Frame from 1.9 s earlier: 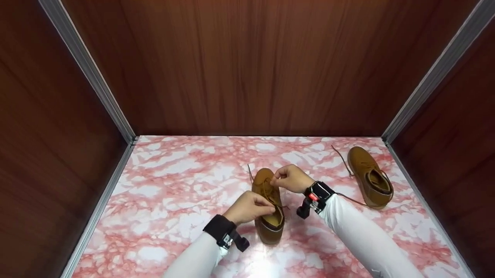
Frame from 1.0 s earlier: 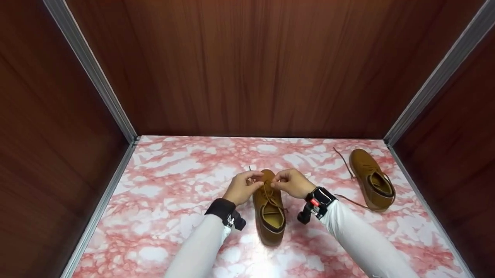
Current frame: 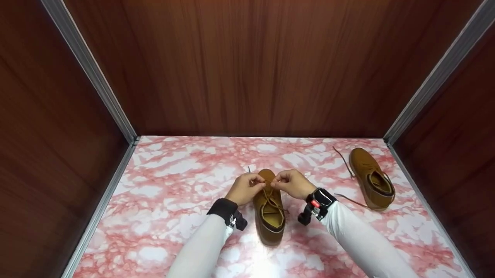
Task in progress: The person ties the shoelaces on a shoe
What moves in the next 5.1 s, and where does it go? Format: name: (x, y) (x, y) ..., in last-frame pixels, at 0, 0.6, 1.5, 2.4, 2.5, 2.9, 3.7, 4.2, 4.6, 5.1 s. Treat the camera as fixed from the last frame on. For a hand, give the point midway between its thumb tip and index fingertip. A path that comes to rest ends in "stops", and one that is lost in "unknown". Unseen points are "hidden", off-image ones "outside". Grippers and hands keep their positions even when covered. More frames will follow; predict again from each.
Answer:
left hand: (269, 181) (264, 181) (262, 183) (264, 187) (266, 188) (268, 193) stops
right hand: (276, 184) (275, 202) (284, 193) (287, 193) (287, 192) (286, 191) (280, 191) (275, 190) stops

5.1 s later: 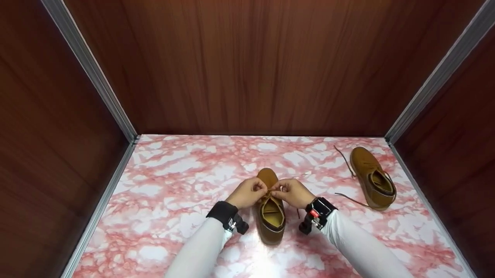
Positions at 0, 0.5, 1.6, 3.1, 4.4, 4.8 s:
left hand: (270, 189) (268, 192) (266, 193) (270, 188) (259, 188) (251, 190)
right hand: (275, 191) (278, 191) (277, 192) (283, 195) (286, 191) (294, 189)

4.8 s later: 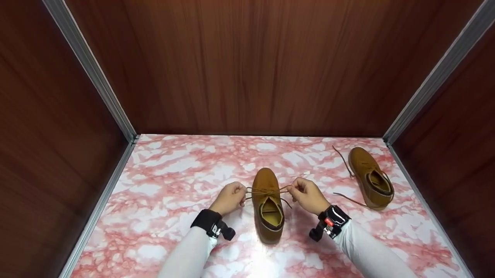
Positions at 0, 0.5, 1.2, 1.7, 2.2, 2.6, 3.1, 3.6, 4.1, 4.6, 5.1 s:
left hand: (250, 189) (247, 192) (255, 196) (252, 198) (252, 196) (252, 195) (250, 195) (246, 197) (248, 200) (252, 203) (254, 202)
right hand: (293, 188) (294, 193) (292, 196) (295, 193) (300, 192) (298, 193) (303, 190) (304, 192) (303, 194) (301, 197) (300, 199)

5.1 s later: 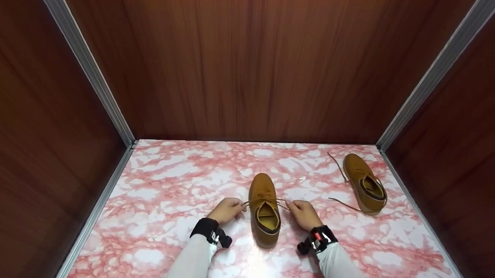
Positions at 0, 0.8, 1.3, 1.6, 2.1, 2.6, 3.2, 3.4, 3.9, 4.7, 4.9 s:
tan lace-up shoe: (265, 210) (265, 210) (265, 210) (265, 210) (265, 210) (265, 210) (263, 207) (259, 202) (246, 191) (230, 167) (229, 165)
left hand: (250, 206) (251, 208) (250, 209) (247, 205) (246, 209) (257, 214) (261, 210) (259, 206) (245, 192) (229, 173) (227, 172)
right hand: (296, 204) (293, 205) (293, 200) (295, 200) (293, 209) (284, 215) (278, 215) (273, 209) (259, 193) (243, 179) (241, 178)

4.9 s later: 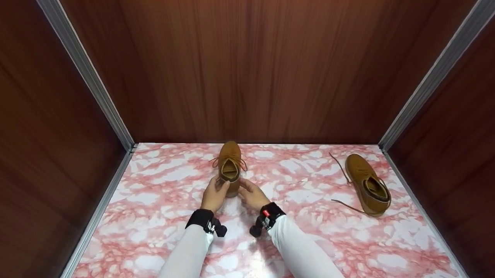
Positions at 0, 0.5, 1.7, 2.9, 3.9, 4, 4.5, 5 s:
tan lace-up shoe: (368, 185) (368, 185) (368, 185) (368, 184) (344, 167) (335, 167) (297, 182) (277, 200)
left hand: (228, 175) (227, 174) (258, 189) (286, 195) (280, 192) (278, 192) (282, 192) (269, 199)
right hand: (242, 181) (243, 182) (339, 169) (388, 191) (368, 173) (361, 172) (322, 183) (303, 200)

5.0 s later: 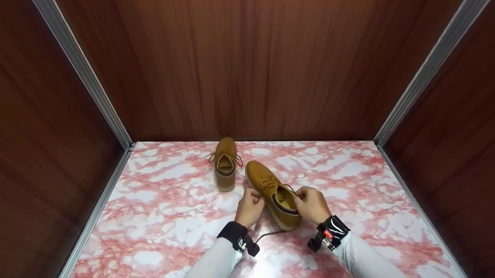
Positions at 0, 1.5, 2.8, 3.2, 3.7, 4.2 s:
tan lace-up shoe: (273, 195) (266, 202) stops
left hand: (265, 194) (261, 198) (241, 201) (243, 204) (245, 199) (245, 174)
right hand: (298, 195) (302, 205) (313, 190) (314, 185) (316, 178) (311, 178)

